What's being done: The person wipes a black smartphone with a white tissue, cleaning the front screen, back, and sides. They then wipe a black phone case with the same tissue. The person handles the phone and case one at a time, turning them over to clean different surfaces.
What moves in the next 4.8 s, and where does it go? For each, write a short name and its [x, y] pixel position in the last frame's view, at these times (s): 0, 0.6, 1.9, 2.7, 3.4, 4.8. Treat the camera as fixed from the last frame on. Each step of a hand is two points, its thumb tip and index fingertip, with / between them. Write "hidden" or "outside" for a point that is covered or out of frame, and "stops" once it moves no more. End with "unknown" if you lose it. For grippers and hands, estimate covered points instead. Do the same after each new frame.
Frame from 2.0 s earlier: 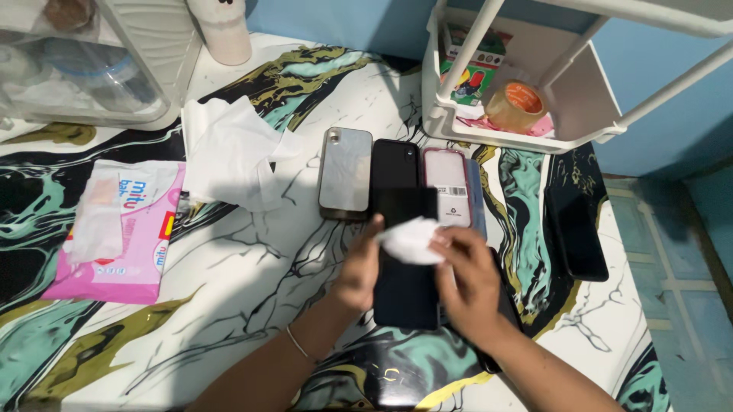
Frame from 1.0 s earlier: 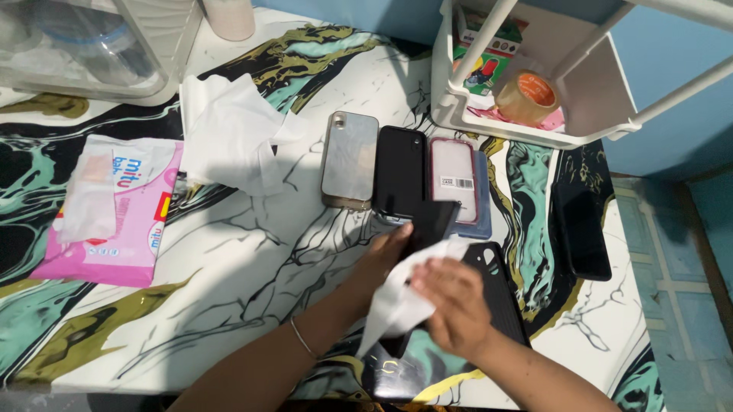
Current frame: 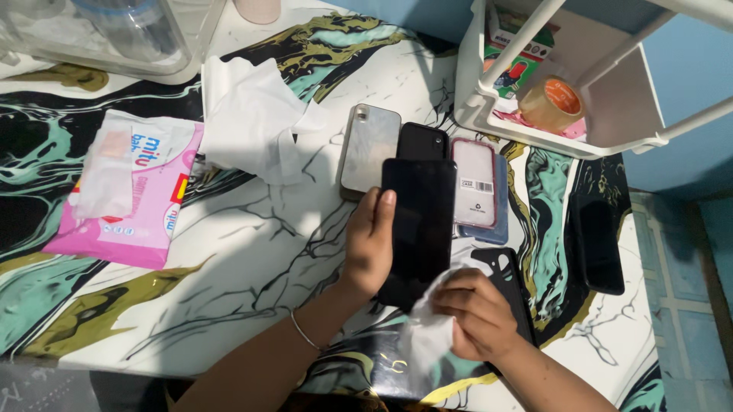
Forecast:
black smartphone: [417, 233] [412, 229] [424, 225] [432, 232] [436, 247] [445, 271]
white tissue: [426, 330] [482, 246] [432, 272] [413, 282] [484, 209] [476, 234]
left hand: [392, 195]/[389, 215] [378, 191]/[382, 216] [385, 201]/[449, 212] [384, 200]/[453, 211] [402, 209]/[460, 227] [428, 240]/[465, 262]
right hand: [453, 313]/[446, 306] [491, 233]/[491, 227] [401, 310]/[399, 284] [418, 317]/[403, 289] [489, 254]/[481, 226] [477, 281]/[474, 248]

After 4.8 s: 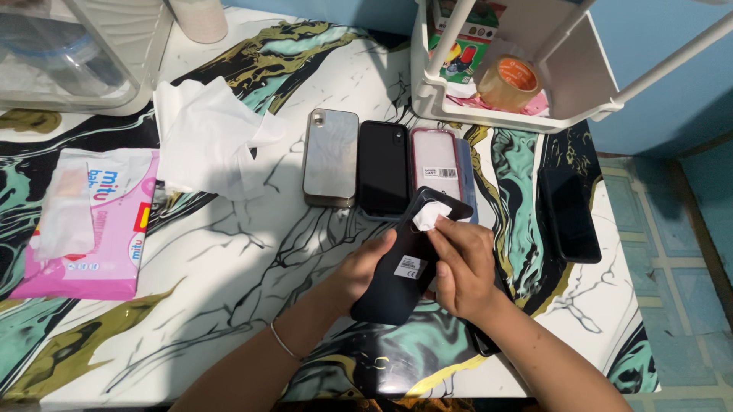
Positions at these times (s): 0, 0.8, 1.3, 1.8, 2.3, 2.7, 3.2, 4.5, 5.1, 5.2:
black smartphone: [410, 257] [413, 268] [412, 270] [411, 260] [414, 263] [409, 253] [413, 259] [412, 257] [405, 242] [404, 242]
white tissue: [431, 216] [424, 225] [430, 229] [403, 260] [413, 244] [430, 223] [442, 216] [447, 212] [423, 211] [411, 227]
left hand: [387, 230]/[429, 246] [400, 243]/[426, 261] [402, 246]/[417, 267] [387, 236]/[413, 251] [393, 236]/[423, 253] [377, 227]/[415, 245] [382, 227]/[426, 244] [383, 228]/[427, 245] [374, 213]/[412, 225] [374, 215]/[412, 223]
right hand: [438, 263]/[432, 230] [434, 248]/[433, 231] [436, 246]/[437, 235] [412, 273]/[413, 261] [413, 272]/[415, 251] [433, 256]/[429, 233] [447, 249]/[440, 225] [454, 240]/[446, 221] [431, 253]/[424, 222] [427, 273]/[413, 235]

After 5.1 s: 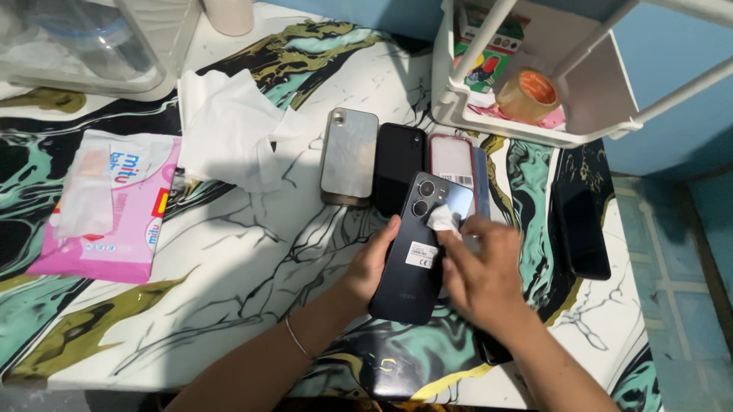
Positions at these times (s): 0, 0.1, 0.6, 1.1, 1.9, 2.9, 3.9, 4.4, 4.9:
black smartphone: [420, 250] [419, 249] [387, 218] [384, 215] [438, 269] [456, 281] [396, 229] [399, 231] [434, 247]
white tissue: [443, 220] [429, 235] [401, 260] [404, 259] [495, 225] [460, 254] [459, 220] [436, 214] [462, 243]
left hand: [393, 218]/[428, 233] [392, 220]/[428, 231] [348, 196]/[400, 190] [341, 193]/[412, 200] [410, 224]/[468, 251] [454, 318]/[459, 257] [410, 260]/[424, 198] [413, 277]/[420, 200] [417, 257]/[402, 203]
right hand: [448, 262]/[444, 230] [441, 282]/[432, 242] [398, 304]/[390, 274] [421, 291]/[409, 272] [507, 220]/[502, 208] [499, 265]/[492, 244] [431, 269]/[419, 229] [427, 267]/[417, 238] [468, 235]/[473, 197]

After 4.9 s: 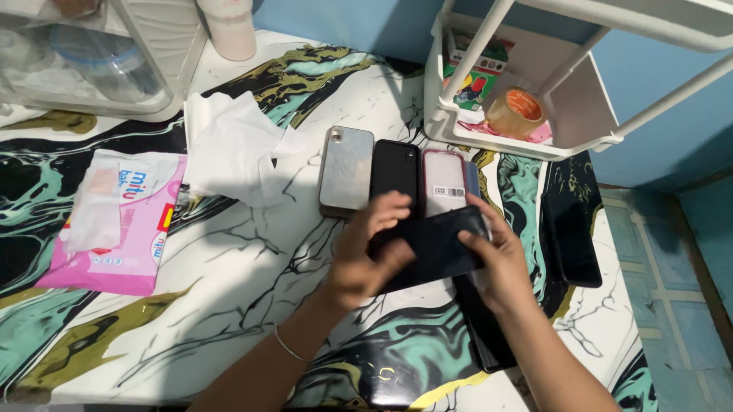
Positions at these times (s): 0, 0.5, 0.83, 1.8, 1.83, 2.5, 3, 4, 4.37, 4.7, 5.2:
black smartphone: [427, 250] [420, 245] [422, 256] [413, 231] [414, 231] [424, 245] [426, 243] [425, 246] [427, 256] [427, 260] [431, 271]
white tissue: [454, 246] [477, 271] [475, 262] [466, 229] [467, 230] [398, 277] [391, 271] [455, 238] [477, 227] [421, 256] [447, 232]
left hand: [410, 258]/[395, 207] [369, 213]/[408, 219] [364, 211]/[443, 217] [373, 239]/[413, 199] [372, 242]/[413, 199] [378, 233]/[419, 231] [385, 238]/[426, 225] [398, 243]/[391, 202] [378, 231]/[447, 247] [390, 237]/[439, 250] [402, 251]/[441, 266]
right hand: [460, 238]/[463, 202] [478, 224]/[465, 213] [488, 215]/[482, 213] [447, 247]/[457, 245] [445, 249]/[455, 248] [396, 293]/[389, 274] [396, 290]/[378, 271] [457, 238]/[448, 214] [490, 226]/[484, 214] [430, 279]/[420, 257] [443, 258]/[435, 237]

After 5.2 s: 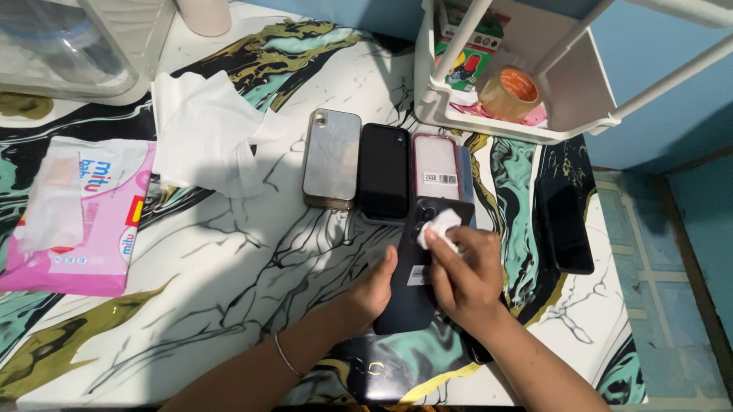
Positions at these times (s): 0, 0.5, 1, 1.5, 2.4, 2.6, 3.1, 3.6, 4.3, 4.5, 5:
black smartphone: [421, 267] [423, 272] [422, 274] [424, 277] [426, 284] [426, 283] [426, 287] [425, 290] [419, 269] [394, 233] [375, 225]
white tissue: [439, 228] [438, 247] [426, 253] [447, 243] [451, 245] [455, 244] [455, 234] [461, 228] [458, 206] [423, 213] [406, 232]
left hand: [391, 246]/[432, 261] [395, 258]/[419, 273] [390, 255]/[417, 275] [396, 263]/[423, 269] [404, 277]/[428, 276] [398, 271]/[406, 291] [413, 273]/[416, 295] [416, 280]/[446, 295] [398, 252]/[438, 265] [350, 219]/[411, 222] [338, 208]/[396, 213]
right hand: [434, 255]/[426, 233] [432, 264]/[423, 245] [424, 274]/[416, 254] [444, 267]/[437, 245] [441, 270]/[438, 246] [440, 272]/[437, 246] [440, 261]/[446, 237] [457, 251]/[456, 222] [459, 233]/[458, 201] [414, 261]/[422, 215] [395, 282]/[391, 249]

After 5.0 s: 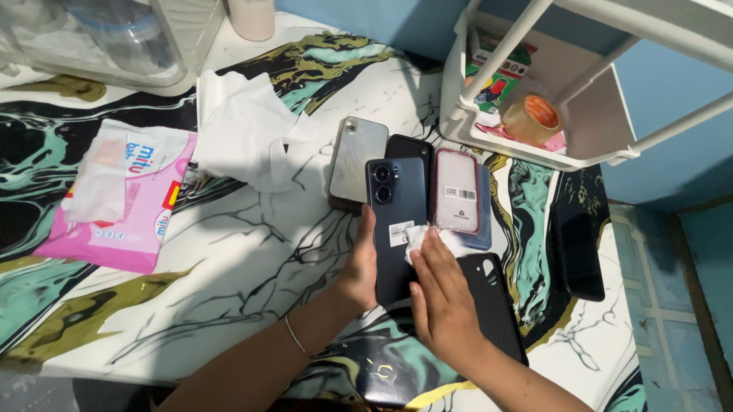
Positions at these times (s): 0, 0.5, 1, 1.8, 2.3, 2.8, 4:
black smartphone: [397, 231] [398, 231] [387, 221] [408, 237] [410, 239] [386, 224] [409, 246]
white tissue: [429, 240] [421, 278] [413, 259] [398, 261] [384, 295] [411, 284] [444, 268]
left hand: [364, 212]/[418, 222] [362, 207]/[420, 225] [345, 197]/[412, 209] [373, 208]/[432, 229] [375, 213]/[429, 229] [342, 205]/[404, 205] [387, 209]/[431, 228]
right hand: [415, 287]/[415, 255] [383, 320]/[374, 296] [411, 307]/[405, 291] [403, 298]/[402, 266] [394, 321]/[386, 296] [411, 307]/[411, 297] [448, 288]/[439, 275]

